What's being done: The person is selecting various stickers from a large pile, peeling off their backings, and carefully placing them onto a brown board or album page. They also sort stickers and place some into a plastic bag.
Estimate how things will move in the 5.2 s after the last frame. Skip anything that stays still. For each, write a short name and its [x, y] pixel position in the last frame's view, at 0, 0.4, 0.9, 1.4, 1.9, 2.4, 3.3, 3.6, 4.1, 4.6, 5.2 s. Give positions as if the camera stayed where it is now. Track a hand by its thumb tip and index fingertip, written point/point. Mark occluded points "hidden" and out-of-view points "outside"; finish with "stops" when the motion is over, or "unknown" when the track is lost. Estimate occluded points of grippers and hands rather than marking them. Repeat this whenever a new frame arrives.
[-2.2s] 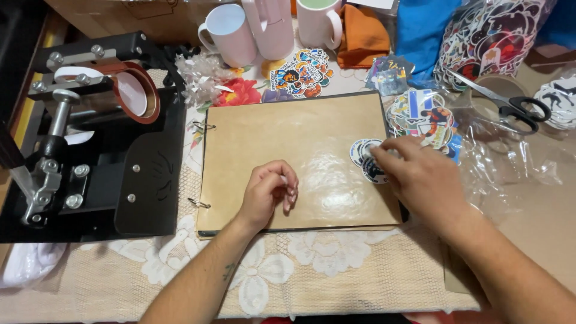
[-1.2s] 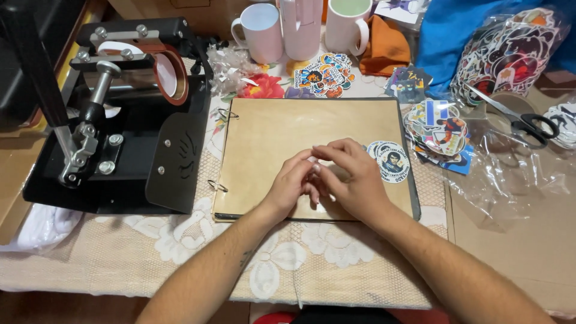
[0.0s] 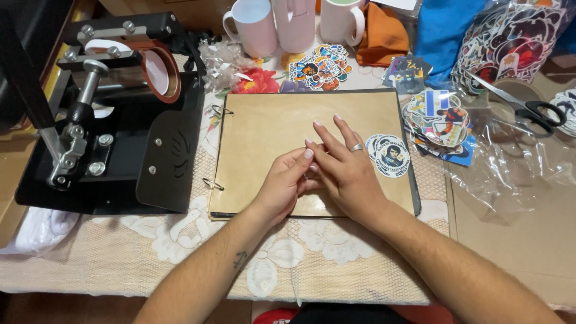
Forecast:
small clear bag of stickers with flag sticker: [438, 123] [438, 123] [438, 123] [438, 123] [438, 123] [438, 123] [438, 123] [438, 123] [438, 123] [445, 123] [404, 102]
left hand: [312, 151]/[328, 152] [305, 145]/[317, 157] [261, 131]/[281, 121] [262, 133]/[281, 130] [268, 138]/[283, 124] [271, 139]/[285, 126] [278, 134]/[289, 127] [290, 139]/[291, 154] [319, 169]/[309, 186] [396, 179]/[400, 161] [302, 89]/[330, 100]
right hand: [311, 163]/[305, 141] [291, 158]/[292, 145] [224, 46]/[205, 37] [215, 38]/[203, 38] [208, 27]/[195, 26] [216, 29]/[216, 33] [217, 22]/[196, 13] outside outside [553, 153]/[524, 139] [514, 8]/[454, 28]

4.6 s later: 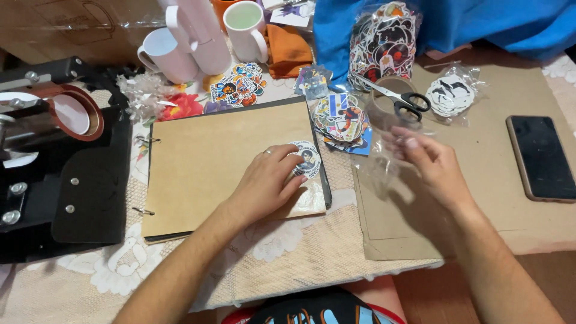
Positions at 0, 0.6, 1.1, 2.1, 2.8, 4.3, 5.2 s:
stack of round portrait stickers: [307, 159] [307, 159] [307, 159] [294, 158] [310, 126] [175, 131] [176, 154]
small clear bag of stickers with flag sticker: [343, 121] [278, 113] [197, 162] [198, 167] [203, 171] [201, 159] [190, 159]
left hand: [300, 178]/[303, 161] [198, 113]/[240, 116] [172, 168]/[175, 149] [177, 168]/[176, 156] [182, 176]/[186, 157] [188, 185]/[189, 156] [182, 180]/[182, 153]
right hand: [402, 138]/[390, 128] [272, 52]/[254, 65] [317, 126]/[303, 112] [305, 177]/[289, 148] [308, 129]/[300, 111] [165, 119]/[152, 123] [175, 130]/[159, 146]

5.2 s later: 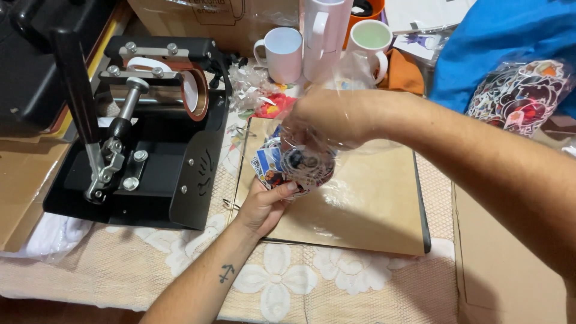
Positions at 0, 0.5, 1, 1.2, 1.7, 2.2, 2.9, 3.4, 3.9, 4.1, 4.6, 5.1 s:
stack of round portrait stickers: [307, 162] [275, 145] [298, 153] [270, 154] stops
small clear bag of stickers with flag sticker: [293, 164] [271, 150] [297, 159] [310, 157] [297, 151] [273, 158] [269, 164] stops
black-handled scissors: [531, 163] [531, 163] [531, 163] [524, 156] [516, 177] outside hidden hidden hidden hidden [549, 239] [549, 239]
roll of clear packing tape: [522, 159] [522, 159] [522, 159] [522, 159] [547, 173] outside outside stops
stack of dark holographic stickers: [422, 117] [422, 117] [422, 117] [422, 117] [422, 117] [422, 117] [419, 113] [416, 113] [415, 111] [427, 90] [344, 94] [343, 99]
left hand: [295, 187]/[291, 157] [260, 164]/[254, 143] [277, 179]/[266, 163] [286, 175]/[251, 149] [324, 174]/[325, 151] [326, 182]/[310, 148] [407, 247]/[405, 218] stops
right hand: [322, 140]/[296, 151] [325, 58]/[332, 63] [534, 89]/[542, 56] [504, 178]/[522, 131] [514, 194]/[520, 169] outside [422, 129]/[421, 92] [422, 128]/[421, 103] [417, 124]/[418, 110] [424, 95]/[426, 86] [343, 93]/[349, 85] [346, 97]/[356, 84]

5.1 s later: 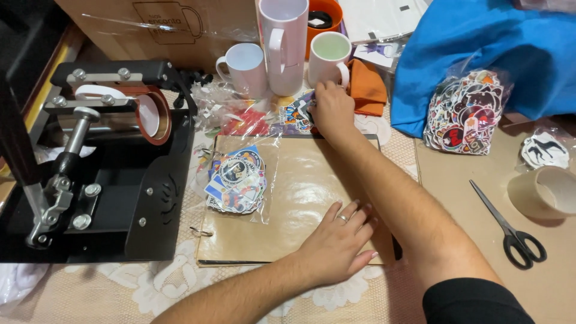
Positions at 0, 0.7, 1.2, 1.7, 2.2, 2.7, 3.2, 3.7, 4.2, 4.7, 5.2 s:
large clear bag full of stickers: [465, 112] [460, 115] [465, 115] [424, 121] [337, 211] [339, 207] [347, 227] [349, 231] [351, 232] [393, 207] [435, 176]
left hand: [375, 255]/[374, 221] [377, 253]/[375, 223] [377, 254]/[375, 223] [329, 194]/[325, 157] [317, 213]/[318, 183] [325, 221]/[321, 184] [330, 239]/[331, 202] [333, 245]/[332, 206] [340, 245]/[337, 202] [398, 216]/[391, 182] [447, 176]/[434, 153]
right hand: [311, 106]/[319, 93] [488, 61]/[493, 53] [492, 47]/[484, 51] [547, 14]/[529, 23] [426, 148]/[449, 108] [465, 212]/[478, 216] [472, 266]/[422, 223] [421, 226]/[412, 190] [401, 222]/[387, 201] [422, 205]/[413, 190] [497, 171]/[492, 166]

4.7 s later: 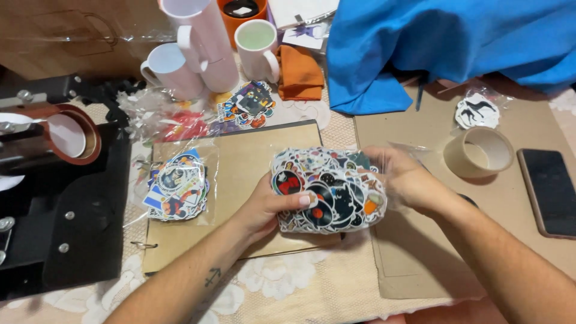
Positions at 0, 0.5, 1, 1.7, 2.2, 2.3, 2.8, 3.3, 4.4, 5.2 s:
large clear bag full of stickers: [328, 191] [372, 154] [375, 144] [378, 138] stops
handful of assorted logo stickers: hidden [427, 142] [455, 134] [356, 170] [261, 206] [260, 207] [262, 214] [257, 216] [258, 217] [262, 221]
round blue NASA sticker: hidden hidden [461, 128] [364, 165] [273, 196] [273, 196] [287, 196] [286, 194] [308, 198] [308, 198]
yellow lettered sticker: hidden hidden [450, 119] [358, 154] [267, 187] [269, 186] [287, 187] hidden [306, 180] [319, 191]
round Volkswagen logo sticker: hidden hidden [447, 145] [345, 185] [258, 213] [258, 213] [262, 218] [260, 219] [258, 223] [284, 204]
left hand: [316, 202]/[313, 168] [371, 154]/[362, 132] [380, 138]/[363, 118] [328, 152]/[333, 137] [259, 209]/[258, 187] [257, 211]/[257, 190] [260, 216]/[258, 193] [257, 216]/[256, 191] [257, 219]/[255, 197] [264, 223]/[261, 195]
right hand: [348, 187]/[343, 172] [423, 141]/[423, 137] [450, 134]/[454, 125] [346, 171]/[353, 162] [258, 203]/[262, 179] [269, 186]/[271, 171] [274, 196]/[280, 175] [275, 189]/[275, 174] [294, 178]/[293, 166] [292, 203]/[294, 199]

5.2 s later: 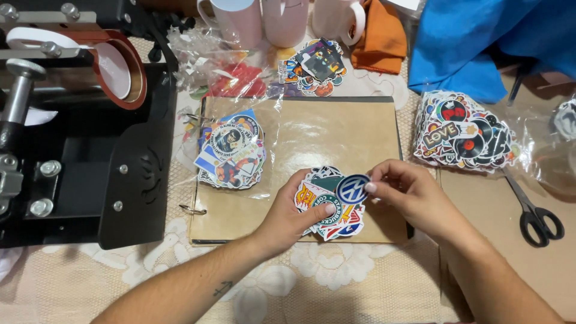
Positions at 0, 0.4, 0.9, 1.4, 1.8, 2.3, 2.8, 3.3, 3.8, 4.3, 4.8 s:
handful of assorted logo stickers: [329, 204] [334, 211] [335, 213] [334, 214] [332, 211] [328, 207] [331, 203] [333, 203] [356, 210] [360, 214] [360, 214]
round Volkswagen logo sticker: [354, 189] [280, 131] [229, 138] [230, 135] [377, 168] [385, 166] stops
small bunch with Starbucks and green stickers: [324, 202] [333, 211] [334, 213] [333, 214] [332, 208] [330, 207] [334, 201] [341, 197] [377, 191] [384, 188] [358, 179]
left hand: [335, 208]/[328, 175] [336, 217]/[333, 187] [331, 219]/[332, 186] [331, 219]/[332, 186] [334, 211]/[331, 185] [334, 208]/[330, 179] [335, 213]/[328, 174] [335, 215]/[327, 172] [351, 213]/[344, 180] [369, 193]/[364, 167] [342, 184]/[337, 166]
right hand: [365, 189]/[367, 185] [292, 127]/[296, 115] [236, 133]/[237, 118] [241, 130]/[242, 115] [386, 166]/[389, 154] [344, 224]/[354, 203] [355, 204]/[359, 185] [355, 197]/[356, 185] [386, 194]/[387, 183] [390, 188]/[393, 176] [385, 178]/[398, 147]

